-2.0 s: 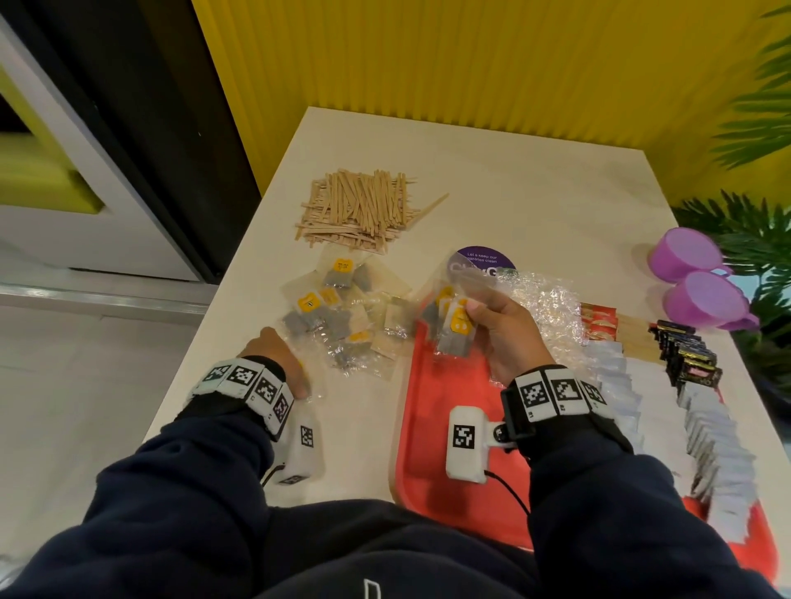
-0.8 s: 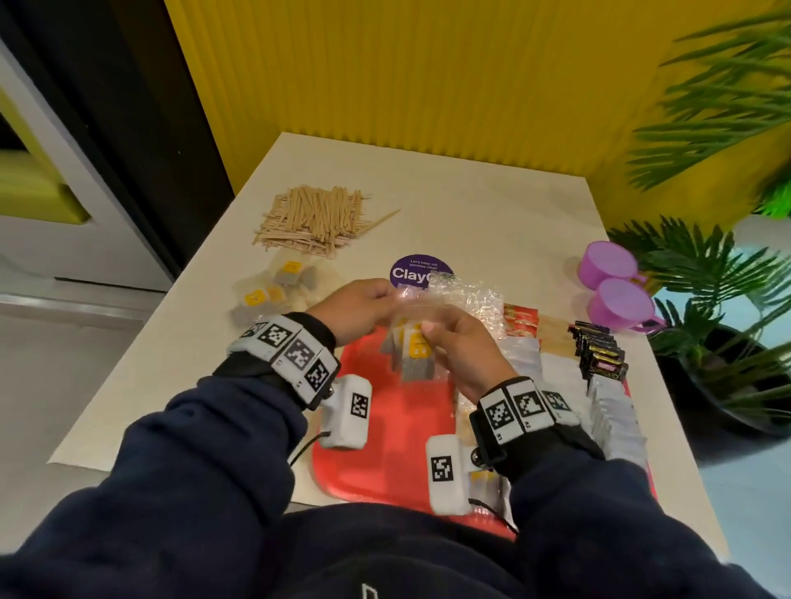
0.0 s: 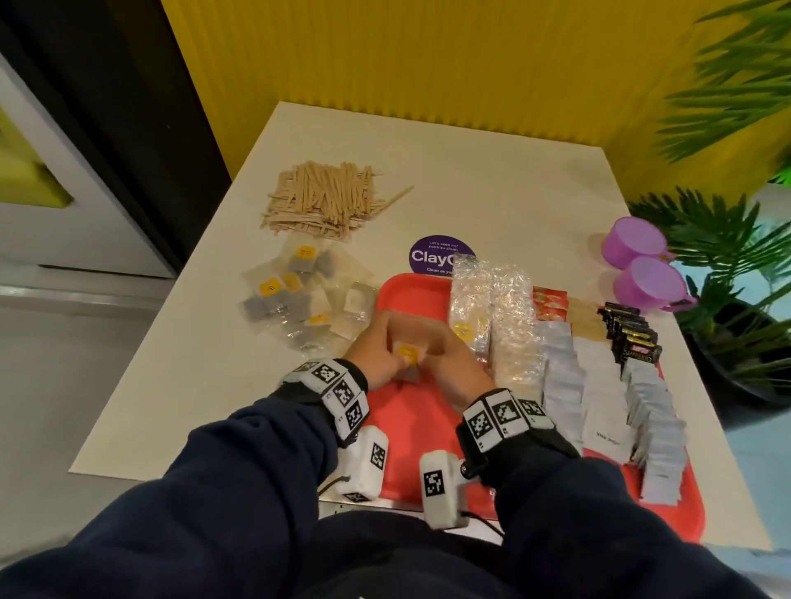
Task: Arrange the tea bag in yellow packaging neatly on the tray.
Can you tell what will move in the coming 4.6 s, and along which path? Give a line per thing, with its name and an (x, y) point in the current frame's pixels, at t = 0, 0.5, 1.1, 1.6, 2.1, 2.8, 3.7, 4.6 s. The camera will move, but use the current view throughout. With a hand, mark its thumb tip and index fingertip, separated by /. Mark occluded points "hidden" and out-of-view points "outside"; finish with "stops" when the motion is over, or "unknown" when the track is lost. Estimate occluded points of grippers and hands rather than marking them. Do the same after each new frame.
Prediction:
bunch of yellow-tag tea bags: (409, 356) (410, 343) (417, 317) (416, 309) (418, 318) (428, 324) (413, 334) (416, 332)
left hand: (408, 357)/(406, 322) (381, 320)/(389, 308) (341, 303)/(323, 306) (358, 252)/(363, 265) (372, 258)/(384, 272) (345, 295)/(343, 305) (375, 303)/(392, 303) (414, 339)/(417, 303)
right hand: (417, 366)/(402, 327) (421, 329)/(416, 320) (430, 305)/(427, 292) (429, 297)/(425, 283) (424, 303)/(421, 284) (434, 310)/(431, 291) (421, 320)/(414, 304) (424, 313)/(417, 305)

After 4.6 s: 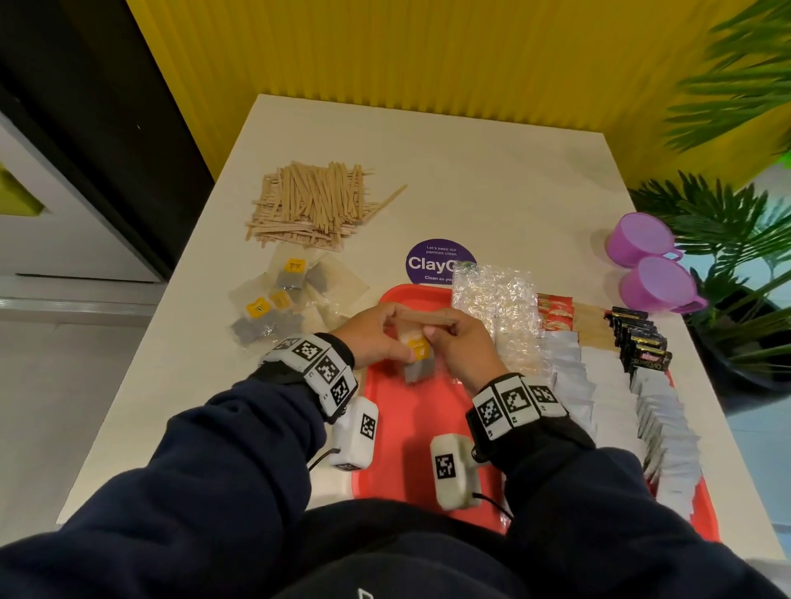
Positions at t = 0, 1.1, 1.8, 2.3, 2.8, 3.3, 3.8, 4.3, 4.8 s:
bunch of yellow-tag tea bags: (418, 352) (465, 375) (462, 456) (460, 450) (463, 427) (465, 411) (469, 414) (478, 401) (480, 396)
left hand: (416, 362)/(417, 320) (488, 412)/(465, 382) (452, 406)/(445, 380) (447, 399)/(443, 394) (454, 377)/(442, 375) (446, 382)/(446, 363) (445, 389)/(442, 377) (454, 411)/(440, 362) (472, 409)/(454, 379)
right hand: (426, 332)/(418, 323) (480, 352)/(477, 352) (476, 436)/(461, 442) (477, 478)/(450, 482) (471, 462)/(434, 448) (466, 457)/(436, 442) (465, 468)/(462, 465) (463, 442)/(454, 438) (473, 428)/(460, 429)

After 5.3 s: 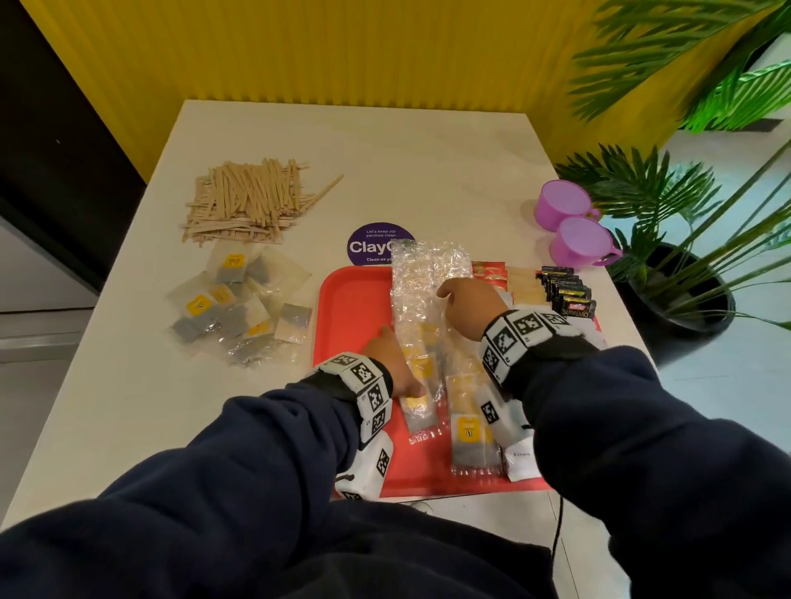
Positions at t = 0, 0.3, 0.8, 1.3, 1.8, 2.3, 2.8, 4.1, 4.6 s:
yellow-tag tea bag in clear wrapper: hidden hidden hidden hidden hidden hidden hidden (284, 277) (316, 283)
left hand: (424, 391)/(386, 335) (420, 386)/(389, 332) (412, 365)/(387, 327) (407, 373)/(378, 325) (406, 357)/(389, 347) (297, 306)/(281, 291) (258, 335)/(228, 295) (249, 271)/(248, 258) (267, 324)/(232, 318)
right hand: (456, 303)/(438, 290) (444, 295)/(427, 287) (421, 423)/(401, 431) (426, 406)/(403, 410) (440, 344)/(425, 338) (356, 305)/(344, 292) (265, 336)/(276, 311) (298, 270)/(290, 258) (334, 261)/(323, 258)

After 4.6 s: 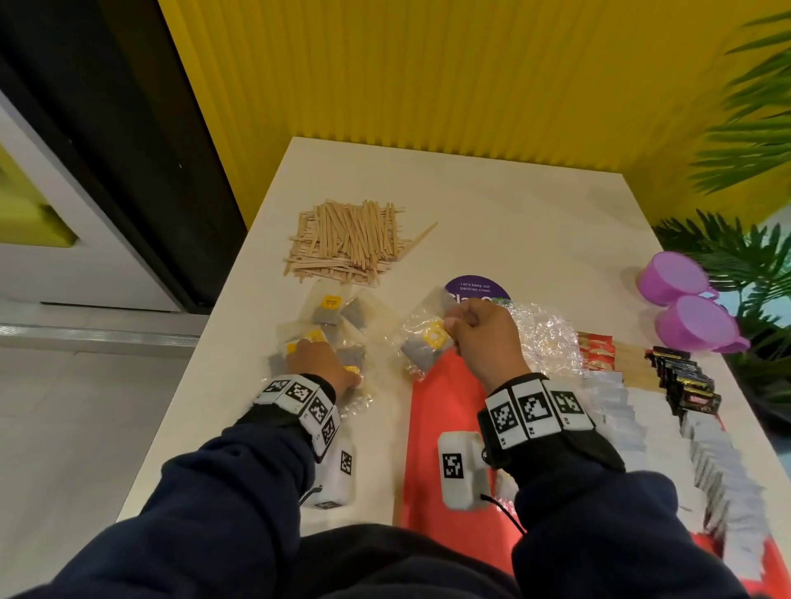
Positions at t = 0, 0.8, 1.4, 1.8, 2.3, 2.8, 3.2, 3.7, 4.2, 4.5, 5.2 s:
yellow-tag tea bag in clear wrapper: (428, 342) (441, 353) (467, 375) (466, 418) (463, 468) (508, 504) (537, 470) (504, 463) (490, 461) (484, 474) (476, 519)
yellow-tag tea bags in clear wrappers: (351, 374) (352, 372) (365, 400) (370, 427) (406, 528) (467, 564) (465, 497) hidden hidden hidden hidden
left hand: (359, 370)/(322, 357) (358, 383)/(324, 346) (352, 394)/(342, 365) (361, 388)/(363, 364) (427, 440)/(439, 440) (471, 478)/(483, 468) (442, 425)/(446, 431) (500, 458)/(514, 455) (511, 514)/(479, 407) (477, 467)/(484, 408) (460, 518)/(475, 500)
right hand: (446, 320)/(442, 319) (444, 327)/(436, 324) (464, 335)/(457, 343) (458, 373)/(455, 392) (453, 442)/(439, 451) (505, 457)/(507, 482) (559, 442)/(589, 428) (520, 441)/(508, 442) (478, 478)/(470, 441) (487, 468)/(473, 454) (484, 529)/(465, 492)

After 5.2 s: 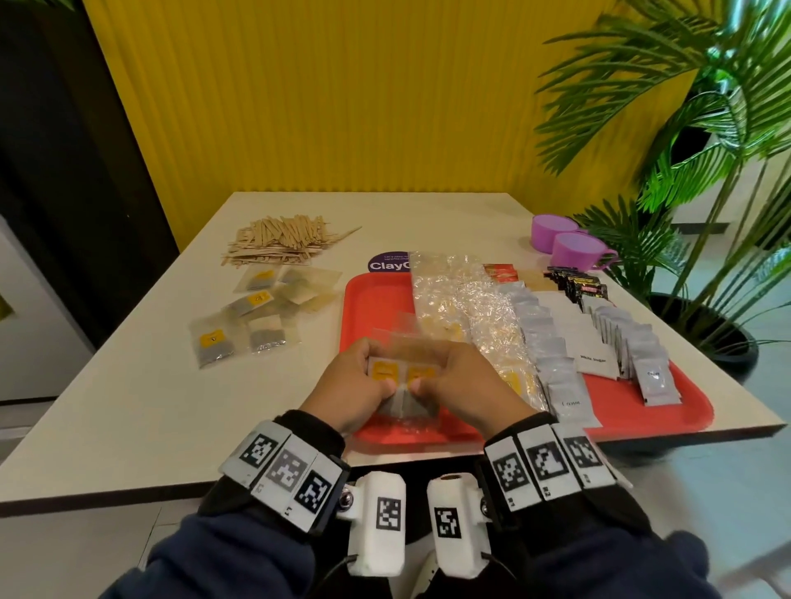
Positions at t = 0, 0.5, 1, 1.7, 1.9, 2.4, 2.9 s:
yellow-tag tea bag in clear wrapper: (405, 378) (408, 374) (413, 371) (454, 389) (453, 391) (450, 383) (444, 372)
left hand: (392, 387)/(401, 358) (399, 376)/(408, 342) (412, 384)/(430, 357) (446, 376)/(426, 353) (435, 381)/(431, 356) (449, 406)/(420, 351) (448, 391)/(439, 357)
right hand: (414, 386)/(389, 350) (408, 387)/(409, 349) (416, 389)/(416, 374) (450, 411)/(445, 354) (453, 410)/(444, 359) (465, 393)/(442, 363) (455, 376)/(440, 353)

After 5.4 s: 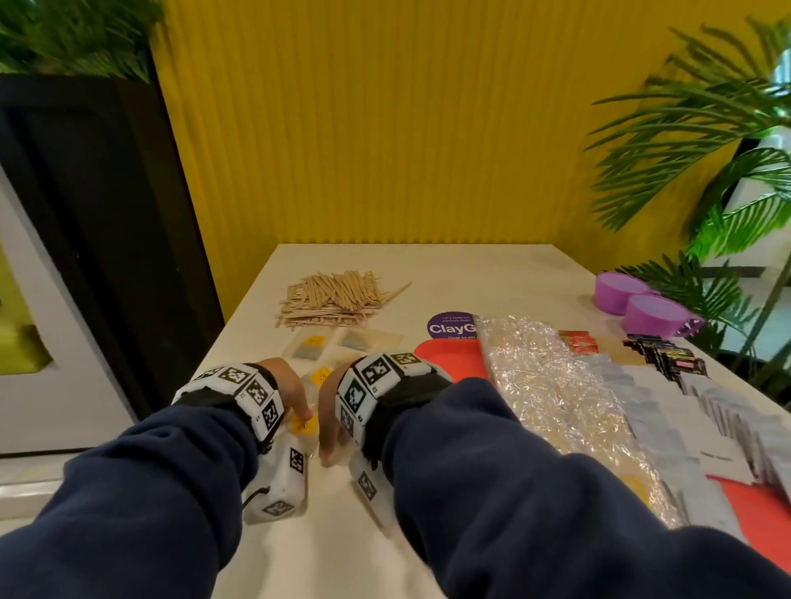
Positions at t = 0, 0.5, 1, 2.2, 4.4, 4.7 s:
tea bag in clear wrapper: hidden hidden (351, 446) (498, 359) (701, 365) (644, 370)
yellow-tag tea bag in clear wrapper: hidden (312, 429) (310, 403) (412, 395) hidden hidden
yellow-tag tea bag in clear wrapper: (320, 377) (320, 377) (319, 356) (462, 390) (447, 367) (491, 336)

